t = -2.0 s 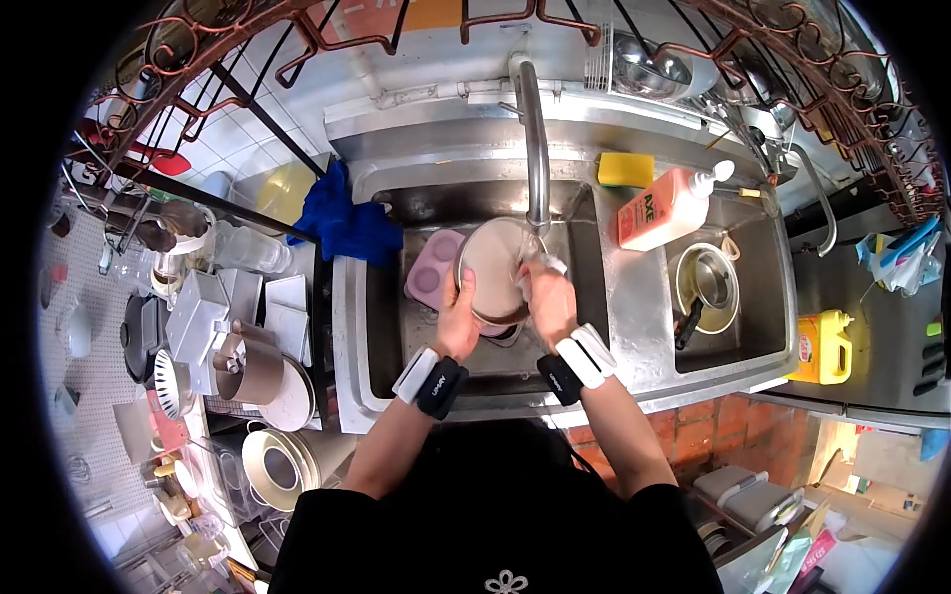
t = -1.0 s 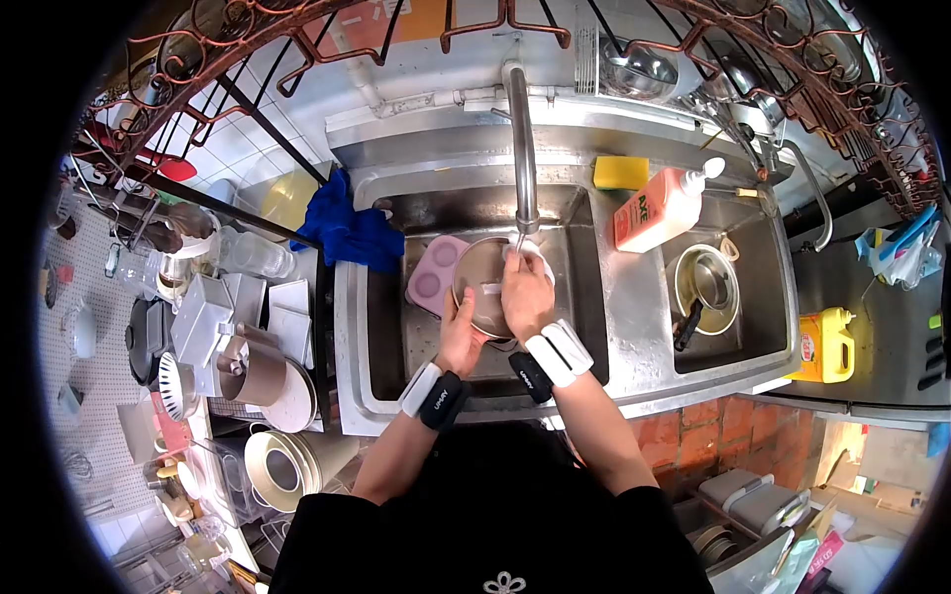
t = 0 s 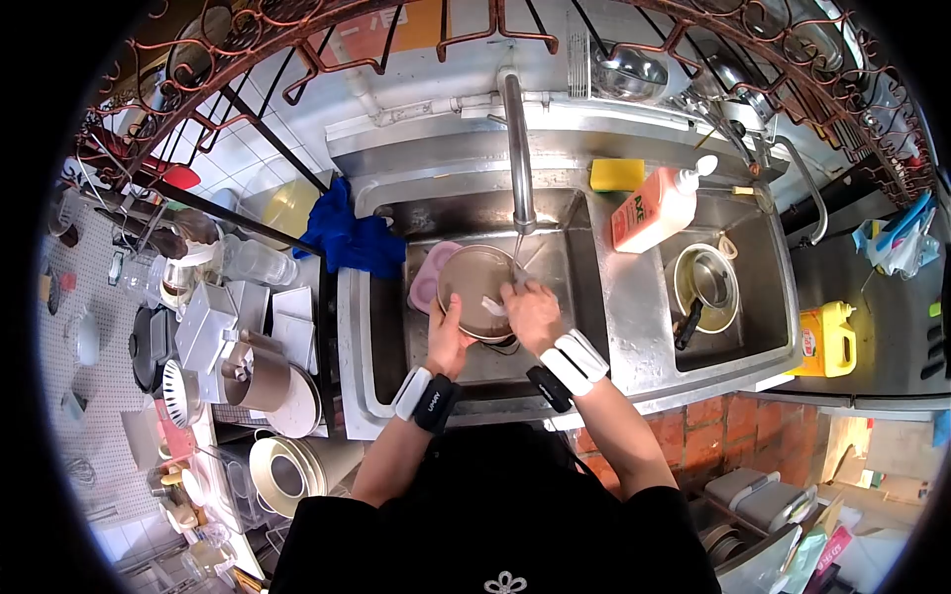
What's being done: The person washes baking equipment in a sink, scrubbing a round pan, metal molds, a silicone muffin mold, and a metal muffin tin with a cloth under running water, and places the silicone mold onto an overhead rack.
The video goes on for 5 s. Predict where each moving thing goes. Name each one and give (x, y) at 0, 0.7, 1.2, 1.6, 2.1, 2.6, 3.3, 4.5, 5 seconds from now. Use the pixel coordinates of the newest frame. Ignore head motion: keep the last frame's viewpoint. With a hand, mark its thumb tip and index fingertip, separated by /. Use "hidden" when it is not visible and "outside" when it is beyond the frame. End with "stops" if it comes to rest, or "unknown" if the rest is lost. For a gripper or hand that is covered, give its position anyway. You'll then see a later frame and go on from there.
round metal pan: (483, 293) (497, 283) (496, 259) (486, 254) (505, 268) (520, 284) (405, 339) (173, 349) hidden
white cloth: (514, 290) (500, 285) (488, 280) (511, 258) (544, 263) (571, 274) (537, 350) (511, 365) (542, 371)
left hand: (455, 294)/(458, 285) (467, 295)/(479, 284) (476, 274)/(486, 259) (476, 264)/(485, 256) (494, 283)/(497, 268) (504, 304)/(508, 283) (395, 351)/(393, 333) (173, 361)/(173, 364) (179, 373)/(187, 361)
right hand: (509, 302)/(510, 295) (556, 267)/(536, 263) (511, 284)/(510, 264) (514, 281)/(517, 277) (541, 257)/(545, 251) (577, 266)/(573, 258) (555, 331)/(538, 333) (519, 347)/(509, 345) (540, 352)/(537, 349)

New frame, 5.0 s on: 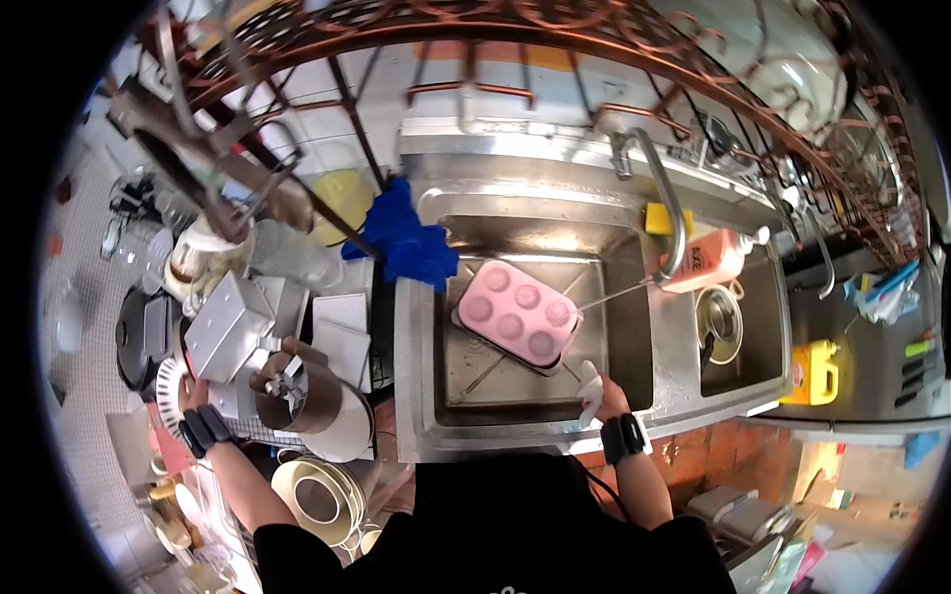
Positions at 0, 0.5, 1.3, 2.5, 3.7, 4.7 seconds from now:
white cloth: (590, 394) (557, 358) (554, 343) (622, 297) (599, 283) (564, 328)
pink six-cup muffin mold: (517, 312) (520, 312) (521, 310) (585, 296) (645, 327) (587, 284)
left hand: (179, 374)/(189, 361) (235, 460)/(234, 439) (383, 473)/(384, 465) (560, 346)/(558, 319) (604, 355)/(609, 329) (553, 300)/(569, 299)
right hand: (590, 376)/(584, 373) (552, 342)/(563, 345) (549, 326)/(556, 327) (636, 297)/(635, 285) (595, 289)/(594, 275) (566, 338)/(557, 317)

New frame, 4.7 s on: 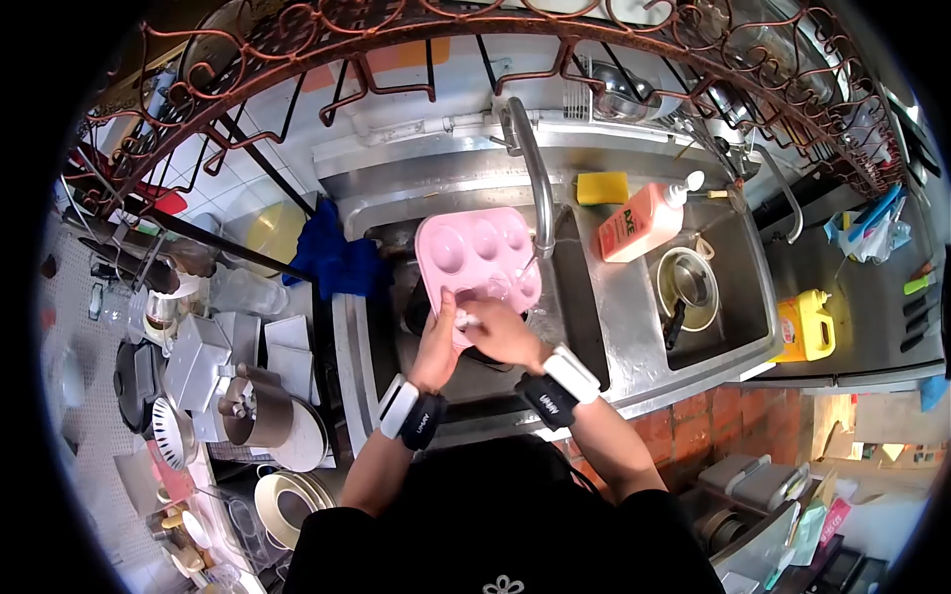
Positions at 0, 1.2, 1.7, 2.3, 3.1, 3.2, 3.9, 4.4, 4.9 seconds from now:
white cloth: (465, 319) (530, 290) (526, 279) (529, 284) (534, 285) (531, 286) (556, 320) (541, 333) (517, 333)
pink six-cup muffin mold: (477, 270) (488, 284) (471, 287) (470, 300) (472, 301) (467, 297) (352, 311) (362, 329) (356, 337)
left hand: (441, 293)/(469, 289) (463, 310)/(466, 298) (439, 319)/(442, 307) (437, 338)/(438, 321) (438, 342)/(437, 321) (432, 339)/(429, 316) (342, 391)/(342, 366) (323, 439)/(311, 408) (318, 442)/(304, 406)
right hand: (468, 329)/(457, 309) (531, 280)/(535, 279) (524, 278)/(530, 271) (525, 280)/(533, 270) (526, 284)/(539, 276) (523, 284)/(533, 275) (563, 309)/(560, 302) (557, 322)/(541, 305) (538, 317)/(528, 298)

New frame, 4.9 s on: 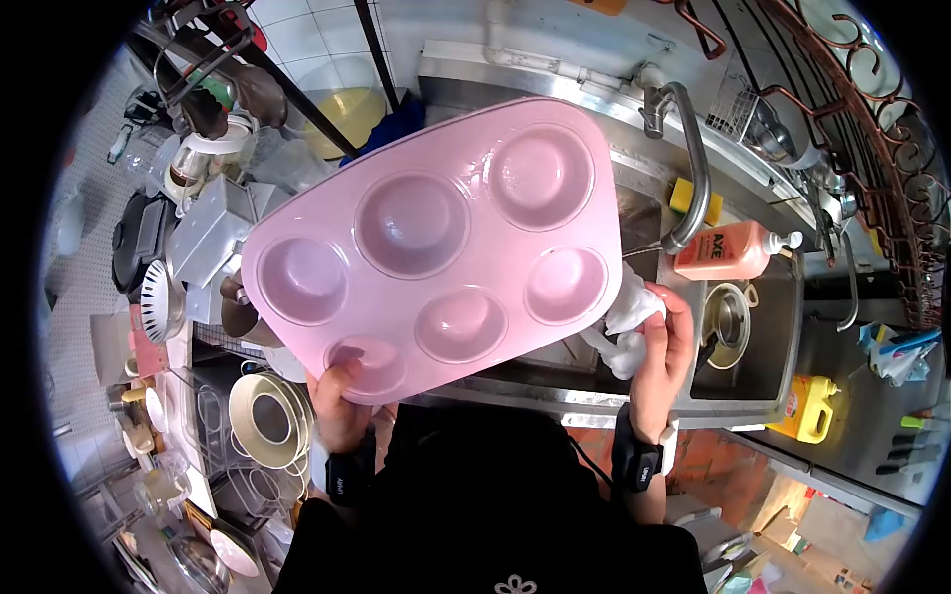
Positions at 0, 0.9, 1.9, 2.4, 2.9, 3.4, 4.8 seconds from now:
white cloth: (626, 321) (664, 336) (616, 258) (607, 264) (592, 253) (653, 319) (603, 380)
pink six-cup muffin mold: (435, 260) (477, 261) (565, 293) (589, 296) (605, 305) (611, 276) (265, 106)
left hand: (348, 372)/(340, 321) (389, 352)/(384, 308) (507, 332)/(518, 307) (543, 325)/(556, 307) (571, 326)/(580, 313) (582, 311)/(602, 295) (245, 134)/(250, 118)
right hand: (656, 314)/(649, 290) (699, 330)/(690, 314) (596, 271)/(603, 263) (589, 267)/(602, 251) (591, 263)/(585, 254) (670, 295)/(656, 296) (624, 364)/(609, 361)

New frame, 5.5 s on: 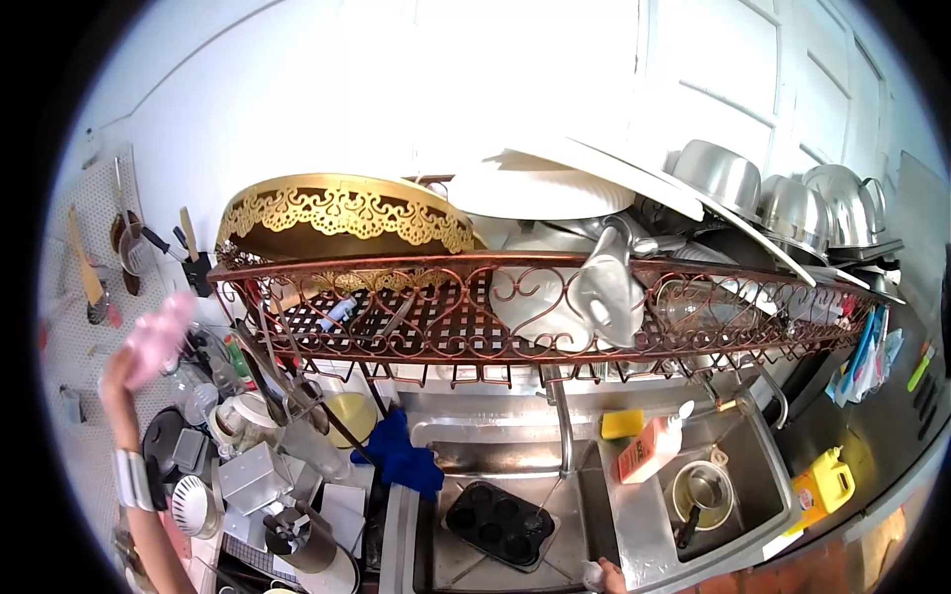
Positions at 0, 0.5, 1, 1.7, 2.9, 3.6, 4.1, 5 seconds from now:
white cloth: (593, 575) (596, 565) (582, 561) (528, 529) (549, 556) (527, 482) (547, 488) (562, 499)
pink six-cup muffin mold: (157, 340) (383, 127) hidden hidden hidden hidden hidden hidden
black six-cup muffin tin: (499, 523) (499, 523) (499, 523) (504, 510) (504, 529) (555, 511) (539, 515) (521, 514)
left hand: (124, 366)/(125, 352) (264, 118)/(287, 88) (236, 232)/(206, 142) outside (468, 531)/(460, 515) (519, 525)/(518, 500) (506, 519)/(506, 495) (490, 523)/(490, 502)
right hand: (600, 552)/(591, 554) (603, 549)/(595, 552) (583, 548)/(580, 550) (530, 512)/(530, 510) (545, 544)/(561, 534) (530, 502)/(525, 493) (552, 506)/(547, 493) (563, 506)/(560, 498)

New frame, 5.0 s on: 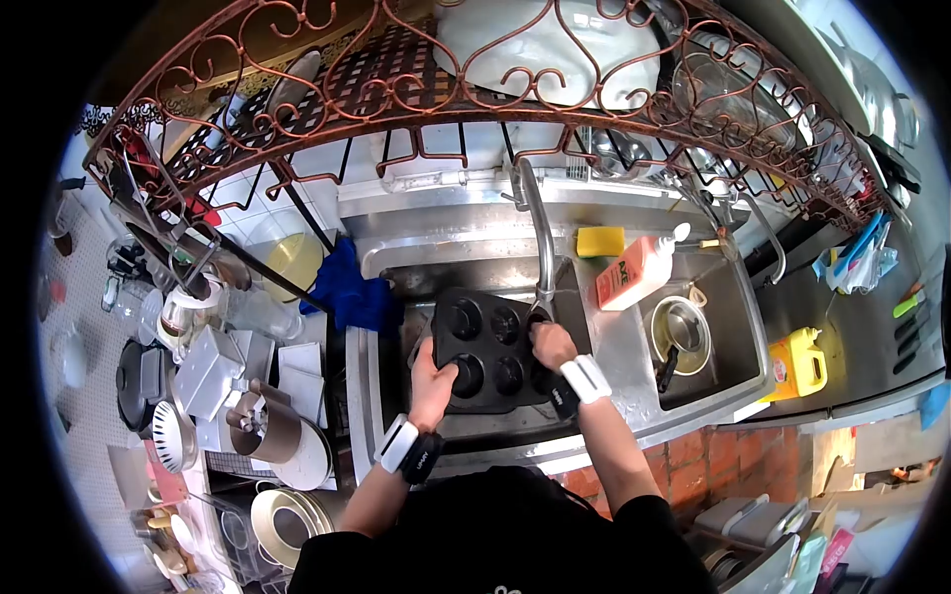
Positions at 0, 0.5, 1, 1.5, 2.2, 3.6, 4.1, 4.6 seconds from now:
white cloth: (536, 328) (498, 321) (519, 339) (524, 344) (542, 369) (576, 426) (571, 416) hidden
black six-cup muffin tin: (492, 350) (513, 320) (499, 314) (482, 324) (507, 322) hidden hidden hidden
left hand: (456, 366)/(454, 337) (484, 325)/(478, 317) (472, 331)/(458, 307) (452, 356)/(437, 323) (499, 357)/(507, 348) unknown
right hand: (538, 337)/(534, 326) (490, 347)/(493, 326) (530, 361)/(519, 337) (522, 348)/(528, 341) (548, 351)/(542, 352) (579, 414)/(570, 409) (579, 406)/(572, 402) unknown

